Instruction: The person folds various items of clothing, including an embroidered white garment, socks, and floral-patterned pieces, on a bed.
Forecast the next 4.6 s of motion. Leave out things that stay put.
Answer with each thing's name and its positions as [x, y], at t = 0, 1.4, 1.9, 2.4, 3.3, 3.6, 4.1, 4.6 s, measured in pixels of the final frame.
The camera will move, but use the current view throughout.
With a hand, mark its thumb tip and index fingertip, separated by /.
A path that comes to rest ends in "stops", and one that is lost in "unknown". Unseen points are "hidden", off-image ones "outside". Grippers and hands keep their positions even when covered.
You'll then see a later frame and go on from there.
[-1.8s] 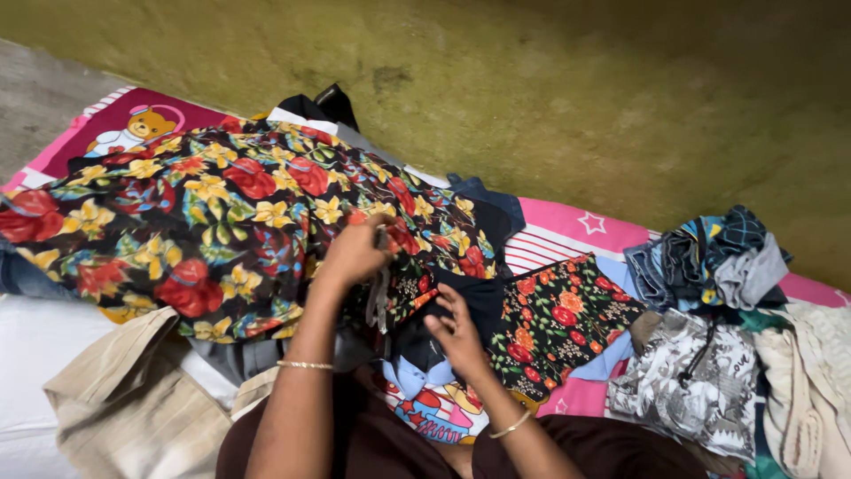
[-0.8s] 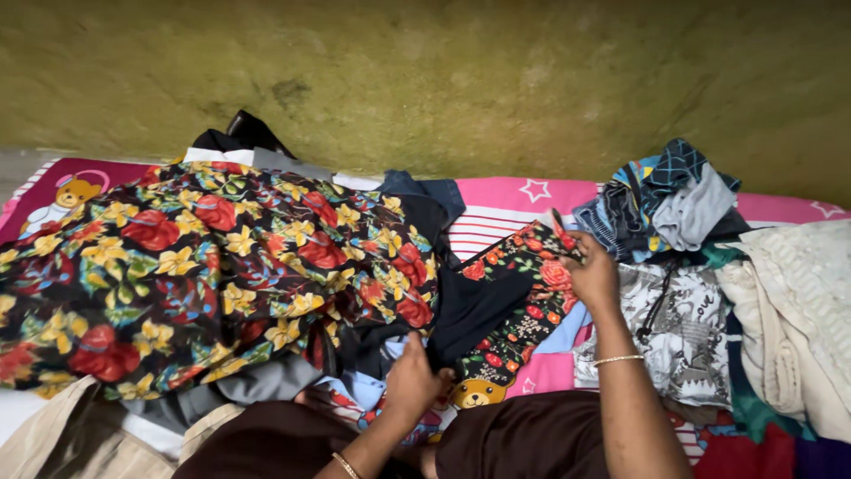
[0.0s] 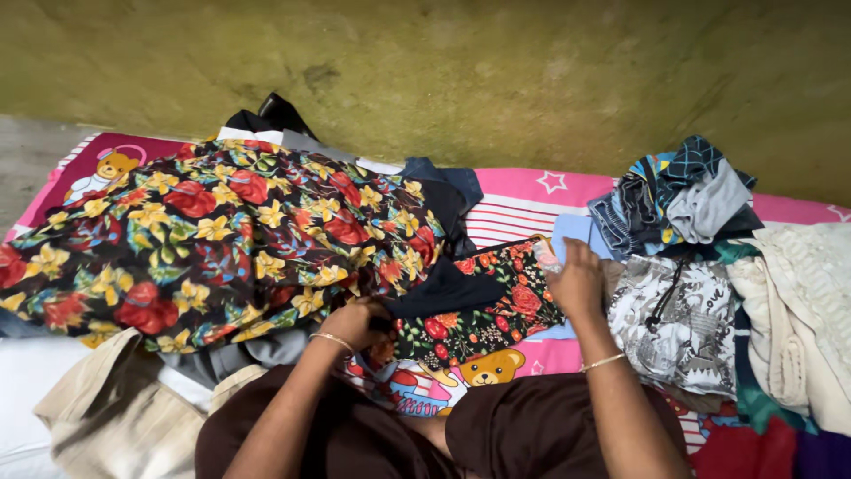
small black top with red and orange flowers: [472, 306] [513, 295] [502, 288] [497, 296] [510, 283] [509, 283] [512, 297] [492, 310]
left hand: [385, 331]/[389, 312] [468, 305]/[469, 282] [478, 313]/[476, 274] [477, 307]/[461, 256] [452, 347]/[447, 335] [469, 319]/[465, 319] [474, 302]/[482, 314] [482, 317]/[474, 304]
right hand: [541, 274]/[562, 238] [550, 271]/[565, 263] [485, 294]/[500, 266] [516, 274]/[554, 253] [488, 332]/[498, 303] [491, 323]/[496, 294] [486, 331]/[487, 300] [488, 312]/[511, 281]

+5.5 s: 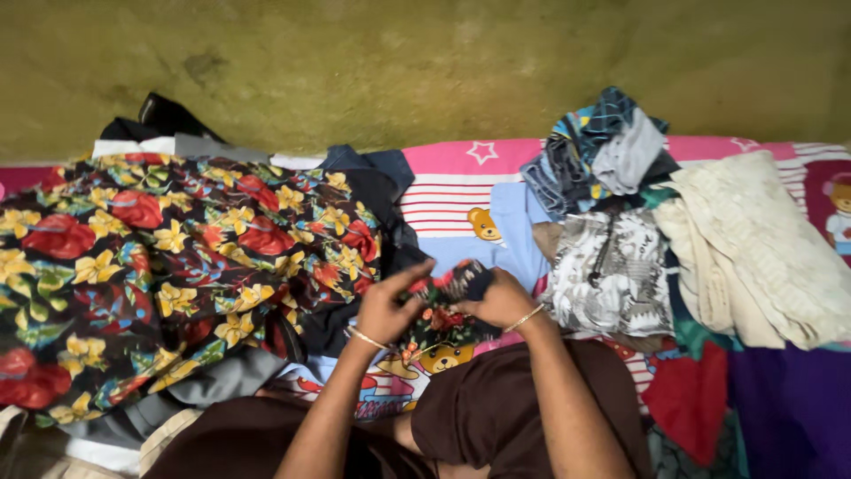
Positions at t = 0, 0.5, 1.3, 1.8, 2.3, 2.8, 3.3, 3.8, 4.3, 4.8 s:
small black top with red and orange flowers: [445, 306] [732, 194] [715, 227] stops
large black garment with red and yellow flowers: [179, 273] [179, 273] [179, 273] [179, 273] [129, 286] [146, 288] [111, 294] [156, 264] [147, 274] [194, 268]
left hand: [419, 300]/[427, 266] [410, 310]/[404, 278] [342, 303]/[332, 298] [334, 298]/[328, 293] [361, 294]/[369, 272] [393, 296]/[397, 280] [409, 322]/[402, 312] [402, 334]/[399, 328] [413, 350]/[408, 316] [328, 305]/[322, 284]
right hand: [456, 310]/[463, 288] [731, 218]/[736, 213] [501, 239]/[498, 234] [415, 310]/[414, 297] [408, 307]/[406, 293] [408, 322]/[405, 274] [425, 327]/[420, 320] [427, 346]/[424, 335] [434, 322]/[422, 312] [547, 250]/[547, 236]

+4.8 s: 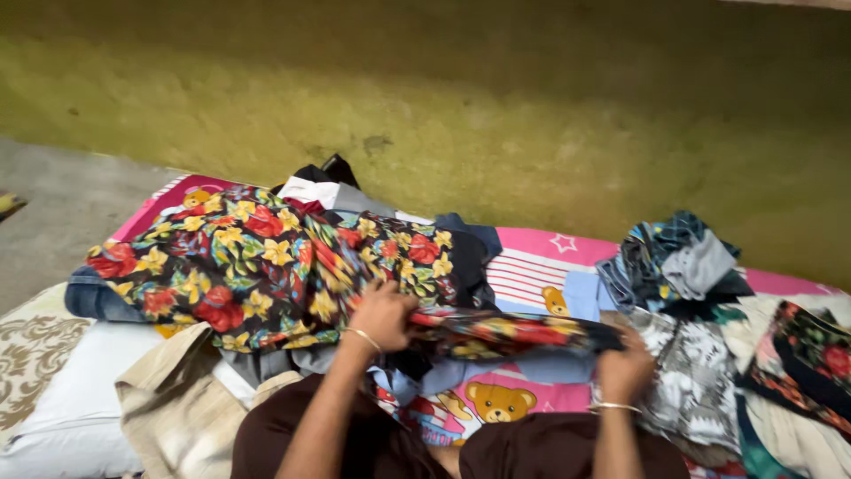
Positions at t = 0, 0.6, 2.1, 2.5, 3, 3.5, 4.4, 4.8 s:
large black garment with red and yellow flowers: [319, 279] [329, 312] [337, 304] [334, 308] [337, 315] [331, 311] [341, 323] [338, 319]
left hand: [411, 332]/[411, 314] [444, 379]/[453, 353] [468, 403]/[469, 398] [465, 402]/[474, 393] [462, 394]/[465, 389] [451, 368]/[463, 354] [377, 289]/[374, 276] [401, 312]/[406, 304]
right hand: [611, 343]/[613, 330] [583, 335]/[591, 311] [495, 323]/[507, 300] [495, 338]/[511, 316] [493, 337]/[497, 324] [463, 378]/[468, 364] [556, 359]/[568, 355] [556, 340]/[570, 322]

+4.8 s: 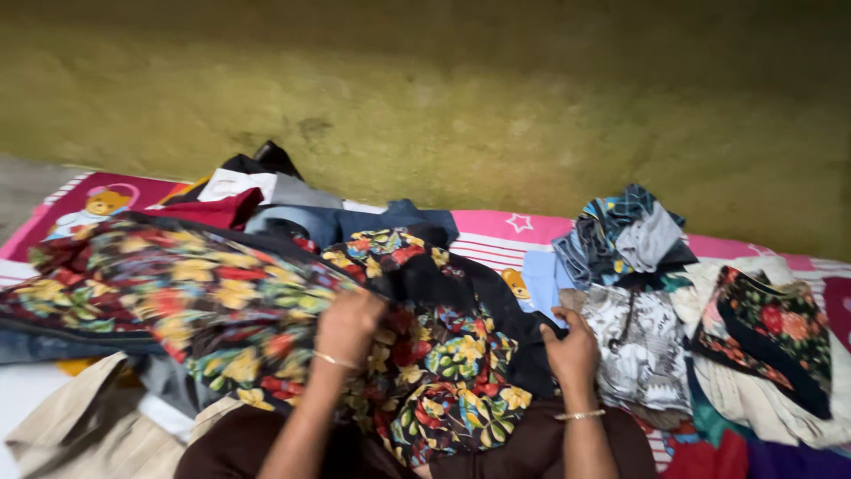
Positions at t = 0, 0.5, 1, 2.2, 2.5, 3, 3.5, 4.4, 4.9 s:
large black garment with red and yellow flowers: [306, 326] [329, 338] [383, 343] [458, 351] [462, 351] [418, 341] [447, 347] [451, 337] [446, 337]
left hand: [374, 315]/[378, 306] [442, 401]/[440, 378] [366, 391]/[349, 386] [422, 422]/[412, 406] [449, 457]/[451, 431] [239, 305]/[238, 295] [397, 427]/[405, 418] [411, 398]/[408, 385] [429, 417]/[444, 373]
right hand: [536, 330]/[550, 310] [483, 386]/[475, 369] [650, 333]/[664, 323] [671, 335]/[657, 325] [672, 341]/[659, 326] [613, 341]/[609, 325] [542, 343]/[528, 325] [462, 382]/[452, 371] [508, 383]/[496, 374]

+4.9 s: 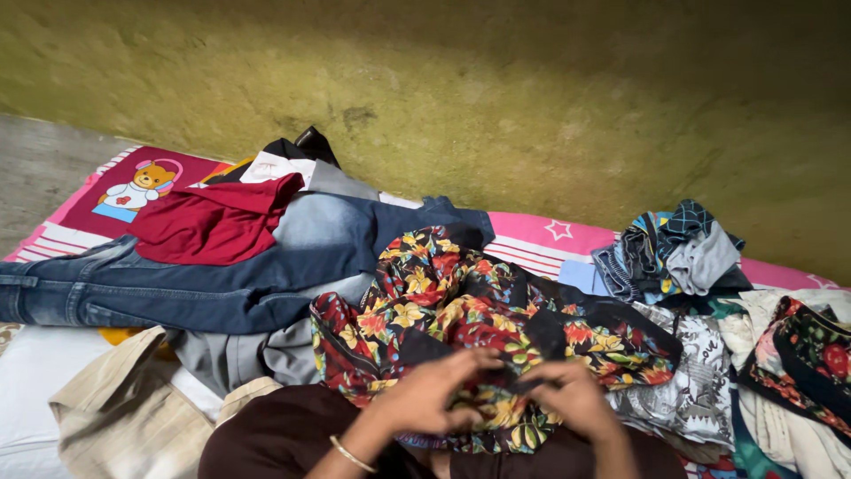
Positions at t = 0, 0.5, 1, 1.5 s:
left hand: [470, 416]/[487, 373] [406, 369]/[392, 358] [388, 362]/[382, 349] [440, 322]/[438, 315]
right hand: [542, 387]/[530, 376] [709, 346]/[708, 346] [604, 371]/[613, 352] [478, 352]/[476, 339]

